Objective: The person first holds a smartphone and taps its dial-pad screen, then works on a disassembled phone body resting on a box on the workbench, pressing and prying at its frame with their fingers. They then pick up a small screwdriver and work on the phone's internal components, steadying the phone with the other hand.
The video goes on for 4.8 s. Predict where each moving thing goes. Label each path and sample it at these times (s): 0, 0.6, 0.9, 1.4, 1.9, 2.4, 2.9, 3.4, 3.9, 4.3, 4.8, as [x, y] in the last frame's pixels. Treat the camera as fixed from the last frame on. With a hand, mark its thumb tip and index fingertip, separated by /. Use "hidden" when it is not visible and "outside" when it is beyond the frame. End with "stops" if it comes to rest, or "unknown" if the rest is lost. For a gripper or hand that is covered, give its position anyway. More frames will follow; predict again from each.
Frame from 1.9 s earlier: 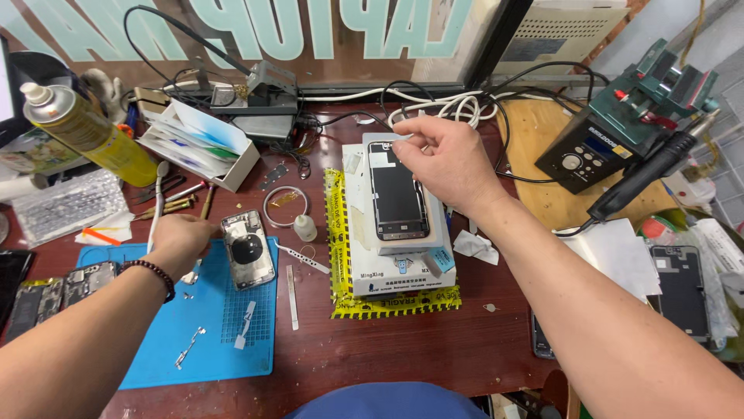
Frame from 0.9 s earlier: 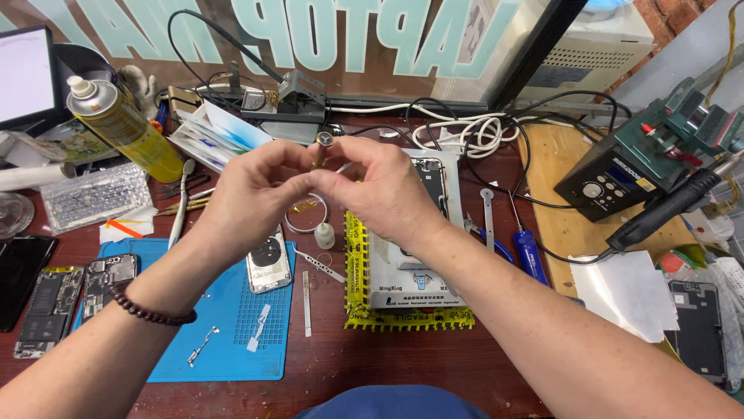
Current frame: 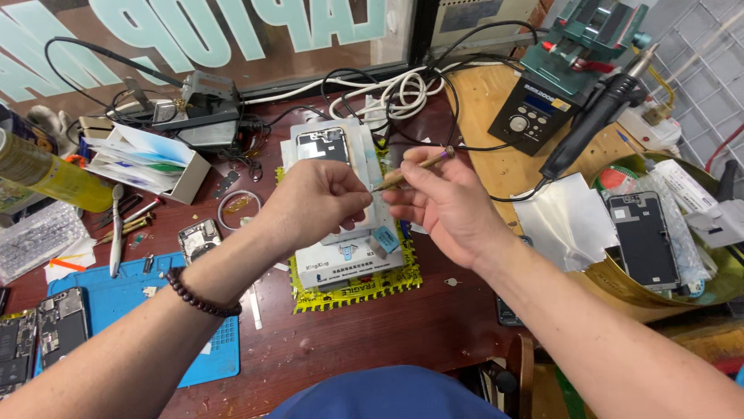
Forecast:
brass screwdriver with purple band: [416, 168] [423, 111] [423, 113] [434, 170] [436, 151] [404, 138] [384, 129] [374, 138] [368, 152] [373, 144] [373, 138]
left hand: [366, 201]/[361, 210] [369, 146]/[364, 150] [378, 146]/[369, 154] [337, 163]/[333, 172] [325, 173]/[325, 181] [364, 172]/[368, 189] [359, 166]/[356, 184] [364, 188]/[366, 203] [364, 200]/[364, 216] [362, 190]/[359, 204] [360, 186]/[358, 197]
right hand: [411, 162]/[404, 165] [406, 99]/[397, 110] [410, 112]/[402, 114] [419, 175]/[461, 146] [424, 151]/[462, 123] [400, 142]/[427, 97] [377, 125]/[397, 88] [360, 140]/[372, 99] [362, 147]/[364, 115] [366, 142]/[374, 105] [364, 147]/[379, 97]

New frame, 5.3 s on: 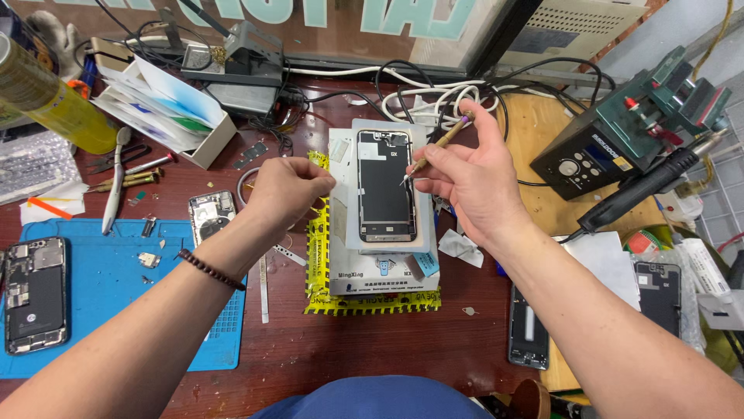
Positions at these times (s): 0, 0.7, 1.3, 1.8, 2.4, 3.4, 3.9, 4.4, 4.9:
brass screwdriver with purple band: [439, 144] [451, 144] [467, 135] [439, 200] [433, 194] [438, 138] [415, 136] [423, 138] [437, 122]
left hand: [330, 183]/[328, 190] [329, 176]/[330, 170] [342, 174]/[342, 184] [347, 187]/[349, 186] [331, 187]/[330, 185] [308, 185]/[310, 175] [296, 184]/[304, 173] [292, 166]/[296, 154] [394, 157]/[391, 152]
right hand: [430, 146]/[459, 101] [444, 147]/[471, 104] [458, 140]/[489, 100] [443, 191]/[451, 160] [426, 195]/[422, 187] [443, 123]/[437, 129] [413, 127]/[411, 130] [436, 121]/[431, 131] [448, 97]/[449, 107]

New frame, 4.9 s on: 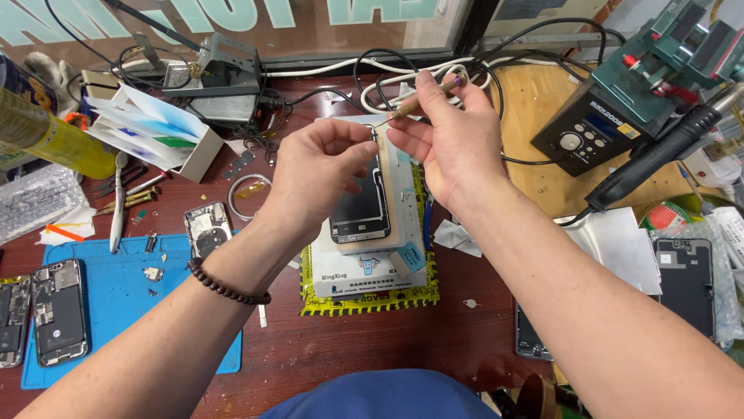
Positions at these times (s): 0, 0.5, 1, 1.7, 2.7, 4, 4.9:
left hand: [375, 146]/[372, 141] [378, 149]/[373, 147] [378, 154]/[375, 150] [379, 157]/[373, 161] [377, 157]/[371, 161] [350, 163]/[365, 138] [353, 151]/[368, 134]
right hand: [425, 75]/[432, 85] [411, 98]/[454, 70] [415, 100]/[452, 76] [410, 103]/[454, 64] [401, 102]/[449, 48] [395, 96]/[434, 42] [392, 108]/[429, 52]

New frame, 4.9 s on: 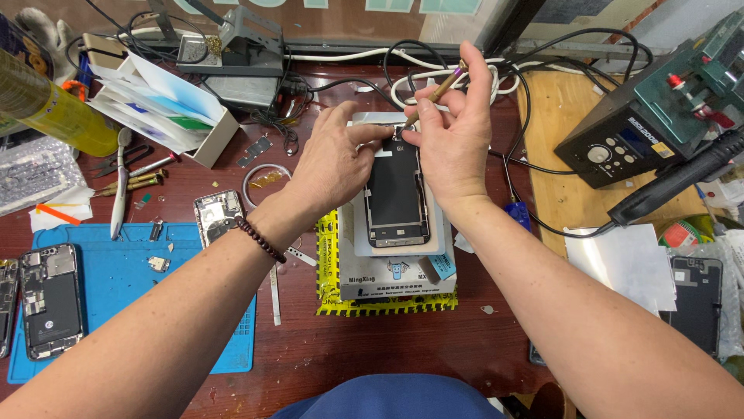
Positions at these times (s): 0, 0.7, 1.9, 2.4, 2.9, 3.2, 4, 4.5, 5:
brass screwdriver with purple band: [435, 95] [420, 92] [402, 95] [457, 96] [487, 102] [435, 86] [180, 183] [179, 190] [179, 190]
brass screwdriver with dark cap: [137, 179] [137, 179] [137, 179] [137, 179] [137, 179] [137, 179] hidden hidden [137, 143]
left hand: [373, 145]/[389, 128] [374, 145]/[390, 128] [378, 136]/[395, 123] [375, 136]/[393, 125] [375, 135]/[388, 123] [402, 115]/[399, 103] [186, 182]/[180, 175] [173, 178]/[168, 169] [152, 147]/[138, 149]
right hand: [420, 104]/[465, 48] [408, 105]/[438, 42] [407, 101]/[408, 52] [463, 85]/[488, 52] [495, 91]/[520, 64] [426, 100]/[440, 56] [379, 84]/[377, 57] [393, 94]/[388, 81] [435, 68]/[427, 56]

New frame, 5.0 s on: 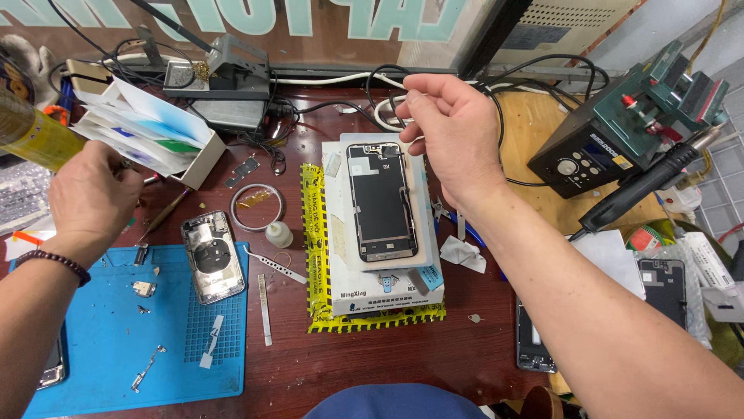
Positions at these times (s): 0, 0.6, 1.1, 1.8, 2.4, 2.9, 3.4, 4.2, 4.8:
brass screwdriver with dark cap: [120, 166] [362, 65] [433, 87] [421, 116] [408, 121] [408, 121] [394, 127] [388, 128] [384, 138]
left hand: [133, 170]/[118, 172] [360, 39]/[349, 33] [343, 109]/[376, 112] [355, 142]/[339, 129] [369, 148]/[339, 127] [368, 149]/[338, 125] [368, 148]/[341, 126] stops
right hand: [412, 94]/[404, 83] [347, 85]/[340, 67] [430, 71]/[423, 64] [410, 113]/[430, 61] [402, 125]/[413, 81] [401, 123]/[414, 78] [389, 128]/[394, 84] [385, 128]/[379, 81] [388, 118]/[379, 83]

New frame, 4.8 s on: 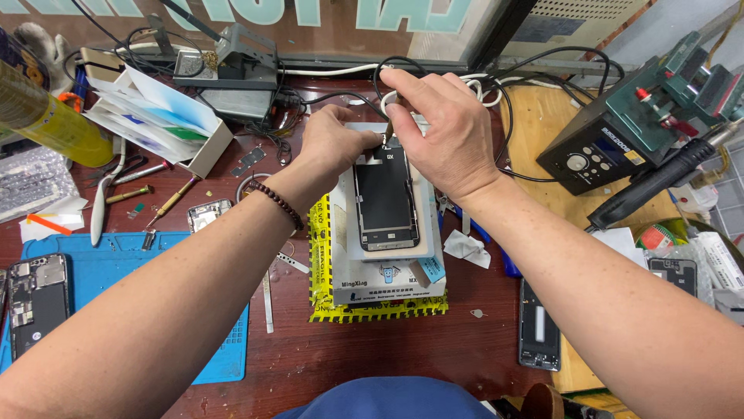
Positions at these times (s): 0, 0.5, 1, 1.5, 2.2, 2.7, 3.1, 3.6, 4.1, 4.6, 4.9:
brass screwdriver with dark cap: [389, 126] [390, 120] [394, 108] [480, 92] [441, 132] [415, 132] [426, 130] [424, 136] [448, 122] [449, 96] [441, 98]
left hand: [380, 141]/[354, 118] [378, 140]/[353, 118] [378, 140]/[354, 118] [373, 140]/[351, 117] [350, 119]/[334, 127] [325, 104]/[324, 128] [320, 109]/[326, 133] [312, 114]/[315, 135] [310, 117]/[306, 116] [395, 137]/[383, 129] [392, 138]/[377, 137]
right hand: [396, 110]/[387, 73] [395, 108]/[388, 74] [393, 116]/[383, 69] [493, 82]/[495, 79] [440, 130]/[444, 126] [416, 126]/[422, 124] [427, 125]/[430, 124] [425, 131]/[427, 130] [451, 118]/[450, 118] [455, 93]/[467, 80] [446, 91]/[461, 73]

